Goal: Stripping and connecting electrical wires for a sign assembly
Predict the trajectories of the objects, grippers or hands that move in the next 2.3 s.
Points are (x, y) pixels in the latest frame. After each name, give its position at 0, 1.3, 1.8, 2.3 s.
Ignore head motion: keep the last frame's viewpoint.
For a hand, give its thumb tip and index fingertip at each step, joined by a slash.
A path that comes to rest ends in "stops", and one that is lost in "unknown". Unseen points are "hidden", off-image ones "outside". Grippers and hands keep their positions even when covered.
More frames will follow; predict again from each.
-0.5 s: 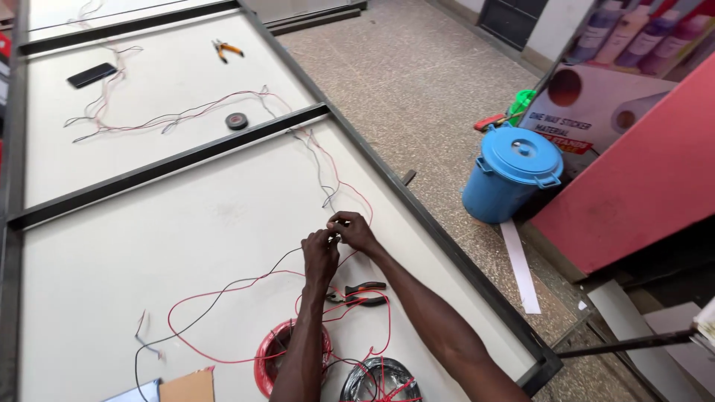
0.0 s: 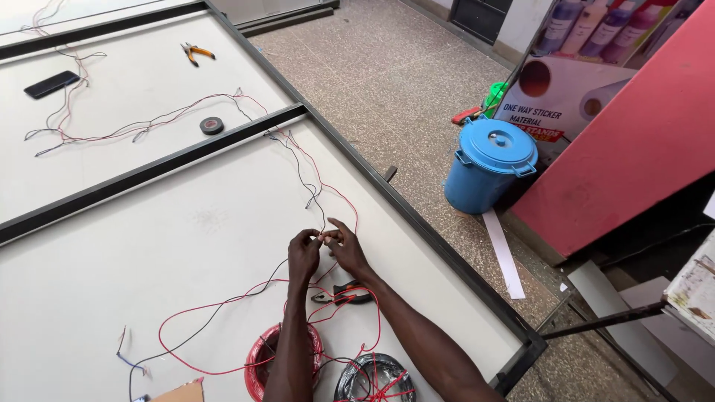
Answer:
right hand: (325, 238)/(327, 219) (324, 223)/(320, 222) stops

